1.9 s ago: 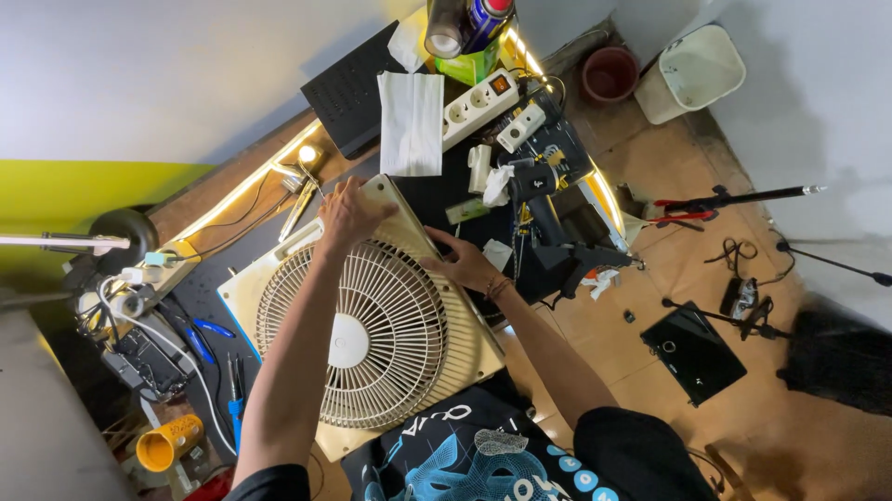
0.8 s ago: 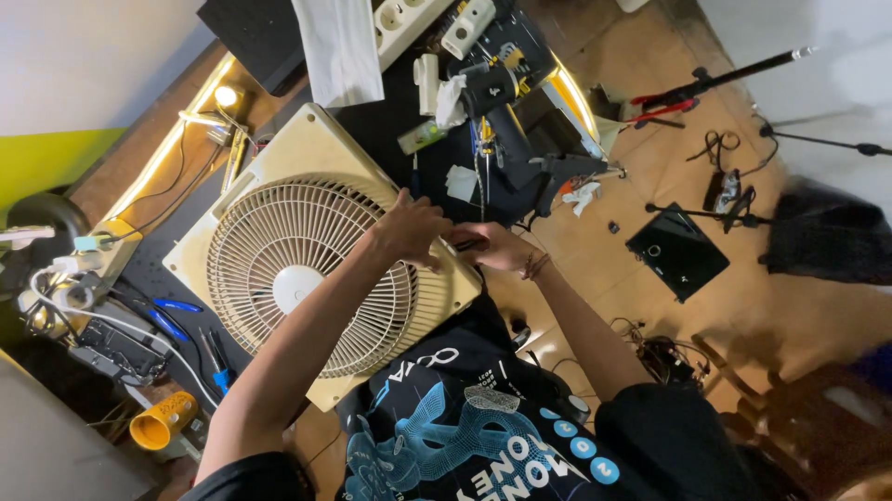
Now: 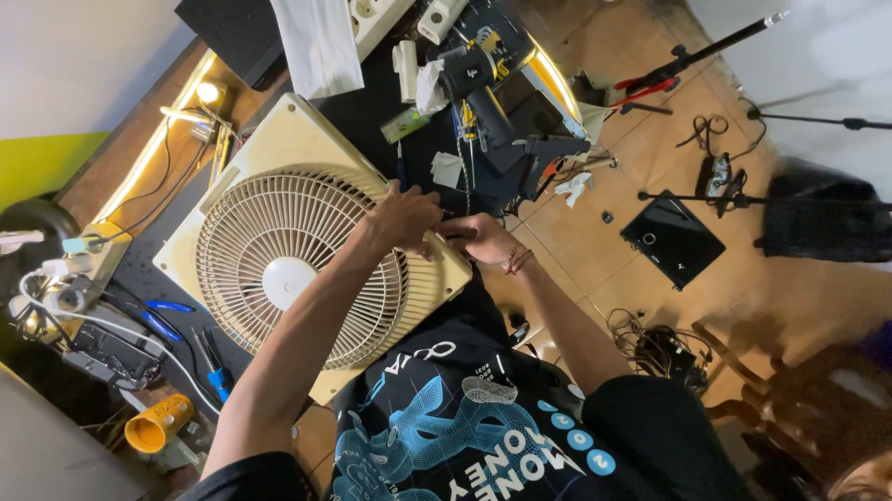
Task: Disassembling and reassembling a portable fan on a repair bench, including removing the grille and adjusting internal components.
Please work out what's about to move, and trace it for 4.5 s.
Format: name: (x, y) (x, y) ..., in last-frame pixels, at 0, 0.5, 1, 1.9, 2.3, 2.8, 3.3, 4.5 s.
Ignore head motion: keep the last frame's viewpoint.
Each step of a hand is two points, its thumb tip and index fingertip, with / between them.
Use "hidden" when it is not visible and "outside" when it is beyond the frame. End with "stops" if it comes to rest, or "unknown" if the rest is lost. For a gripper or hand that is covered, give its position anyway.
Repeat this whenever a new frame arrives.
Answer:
cream square box fan: (301, 270) (297, 271) (291, 268) (286, 266) (284, 267) (286, 270) (274, 277) (303, 278)
left hand: (434, 259)/(430, 235) (427, 263)/(431, 238) (431, 243)/(434, 192) (302, 122)/(279, 115) (300, 123)/(265, 107) (302, 128)/(271, 94) (345, 193)/(309, 141) (401, 258)/(366, 206)
right hand: (447, 241)/(437, 227) (445, 245)/(434, 227) (431, 227)/(424, 205) (304, 146)/(318, 126) (304, 148)/(317, 126) (318, 153)/(335, 143) (353, 194)/(361, 175) (418, 220)/(398, 192)

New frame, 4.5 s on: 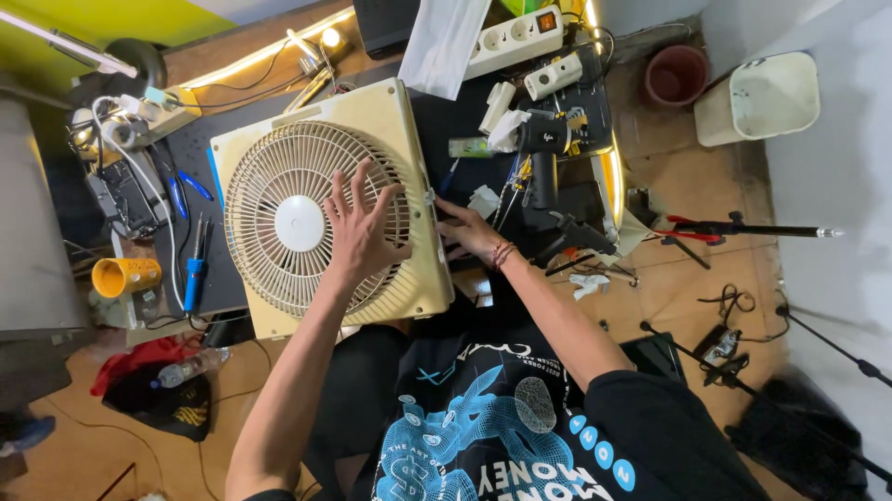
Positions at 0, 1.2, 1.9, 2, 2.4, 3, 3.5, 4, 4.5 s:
left hand: (403, 249)/(399, 190) (227, 255)/(210, 266) (217, 268)/(245, 280) (220, 265)/(249, 280) (227, 253)/(247, 271) (229, 247)/(249, 264) (227, 239)/(248, 260) (295, 199)/(248, 187) (401, 231)/(373, 159)
right hand: (436, 227)/(433, 195) (418, 220)/(427, 199) (421, 229)/(431, 203) (420, 227)/(428, 204) (422, 226)/(428, 201) (432, 231)/(440, 209) (425, 239)/(437, 223) (426, 232)/(431, 215) (417, 224)/(431, 184)

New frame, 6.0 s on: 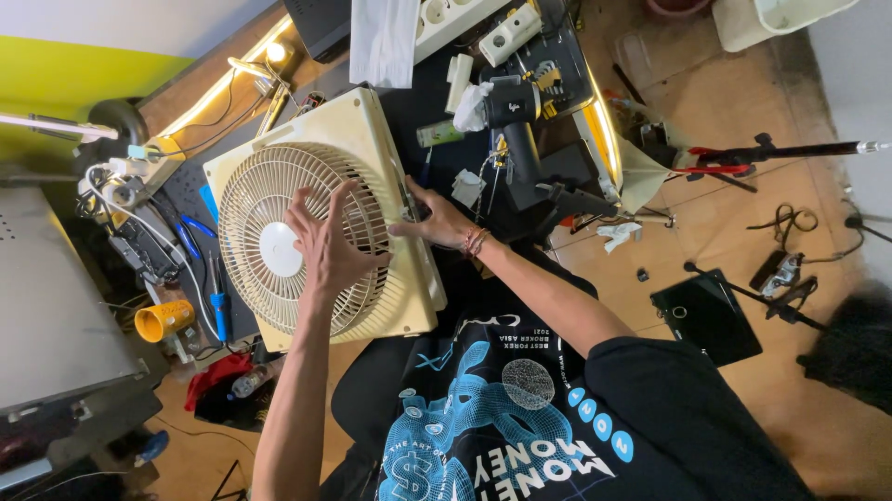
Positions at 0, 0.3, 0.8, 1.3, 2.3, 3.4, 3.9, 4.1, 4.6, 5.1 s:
left hand: (390, 253)/(349, 184) (393, 249)/(346, 181) (401, 244)/(353, 179) (256, 256)/(229, 251) (268, 322)/(278, 333) (218, 315)/(255, 325) (192, 263)/(227, 269) (200, 260)/(238, 271) (208, 242)/(241, 264) (211, 243)/(238, 269)
right hand: (394, 232)/(411, 180) (391, 230)/(410, 177) (397, 227)/(406, 176) (399, 207)/(405, 171) (391, 243)/(409, 195) (357, 157)/(386, 145) (313, 123)/(360, 135) (304, 120)/(351, 132) (293, 113)/(347, 129) (254, 126)/(321, 140)

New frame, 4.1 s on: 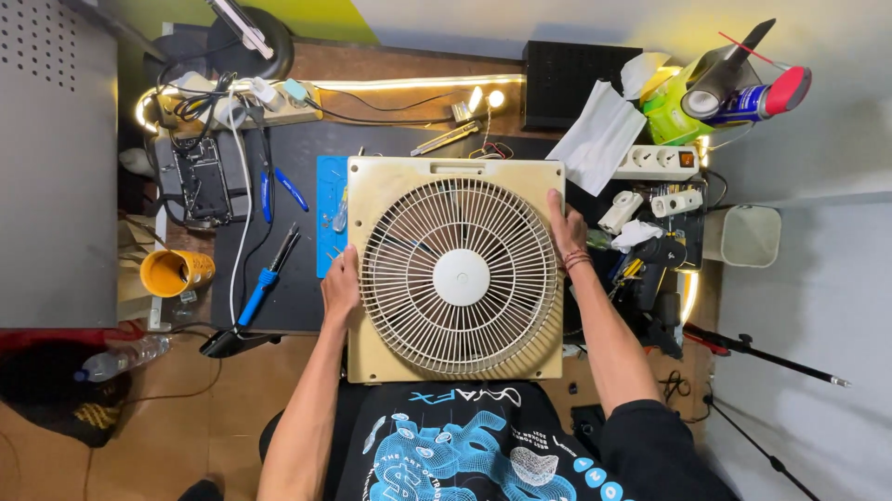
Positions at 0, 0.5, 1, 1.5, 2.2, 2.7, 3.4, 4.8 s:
white multi-socket plug adapter: (676, 203) (676, 203) (676, 203) (676, 203) (676, 203) (678, 199) (664, 202) (585, 280)
left hand: (352, 246)/(357, 268) (355, 228)/(360, 261) (356, 229)/(355, 265) (354, 246)/(357, 256) (482, 185)/(486, 175) (626, 249)/(636, 246) (639, 251)/(643, 245) (579, 212)/(590, 190)
right hand: (553, 187)/(551, 206) (555, 179)/(554, 204) (550, 181)/(551, 207) (545, 178)/(544, 202) (662, 219)/(665, 213) (713, 219)/(720, 186) (699, 214)/(698, 197) (627, 287)/(618, 279)

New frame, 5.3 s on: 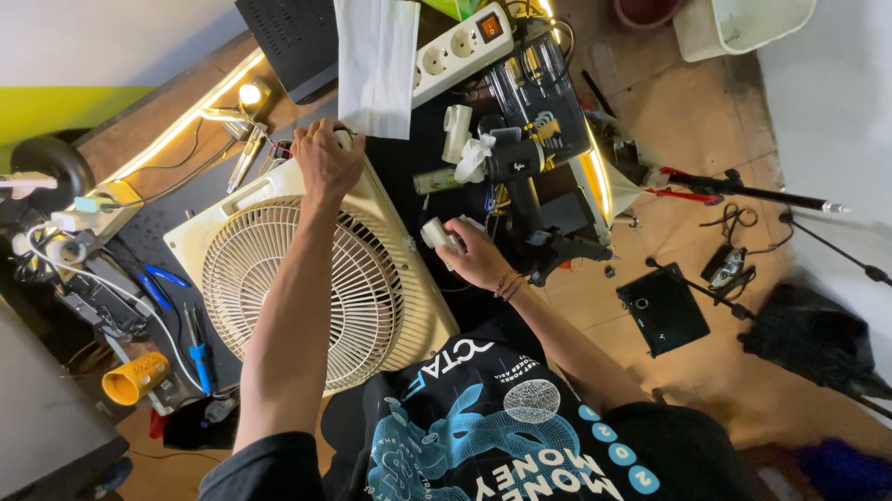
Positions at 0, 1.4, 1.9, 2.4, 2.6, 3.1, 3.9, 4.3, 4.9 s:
cream square box fan: (307, 284) (305, 294) (301, 298) (297, 296) (296, 297) (294, 297) (296, 301) (287, 302) (308, 291)
white multi-socket plug adapter: (440, 237) (420, 224) (382, 176) (378, 168) (381, 168) (380, 167) (392, 181) (385, 180) (378, 167)
left hand: (359, 143)/(342, 133) (361, 152)/(333, 138) (345, 201)/(336, 140) (344, 190)/(320, 140) (328, 163)/(311, 140) (294, 199)/(296, 153) (356, 150)/(341, 149) (322, 133)/(321, 134) (254, 176)/(260, 171)
right hand: (436, 245)/(443, 235) (392, 253)/(417, 224) (350, 207)/(383, 177) (341, 191)/(376, 170) (344, 196)/(379, 173) (334, 198)/(373, 169) (345, 213)/(379, 194) (326, 211)/(368, 195) (330, 180)/(365, 178)

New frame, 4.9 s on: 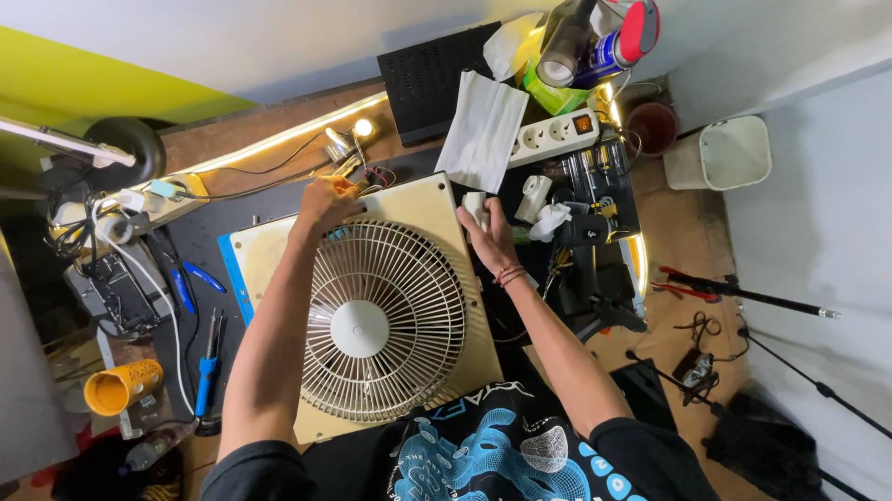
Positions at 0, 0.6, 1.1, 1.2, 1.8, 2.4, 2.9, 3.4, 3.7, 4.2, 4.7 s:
left hand: (360, 193)/(361, 191) (356, 197)/(355, 205) (358, 198)/(361, 203) (354, 193)/(355, 198) (378, 172)/(376, 179) (384, 179)/(393, 175) (393, 183)/(383, 203) (391, 186)/(382, 206) (380, 187)/(377, 187) (388, 206)/(386, 192) (382, 208)/(377, 172)
right hand: (458, 207)/(476, 214) (472, 205)/(479, 188) (404, 200)/(415, 187) (405, 199)/(414, 187) (407, 201)/(413, 186) (404, 196)/(409, 182) (407, 197)/(411, 183) (407, 195)/(411, 182) (411, 200)/(411, 177) (410, 201)/(419, 182) (411, 199)/(419, 180)

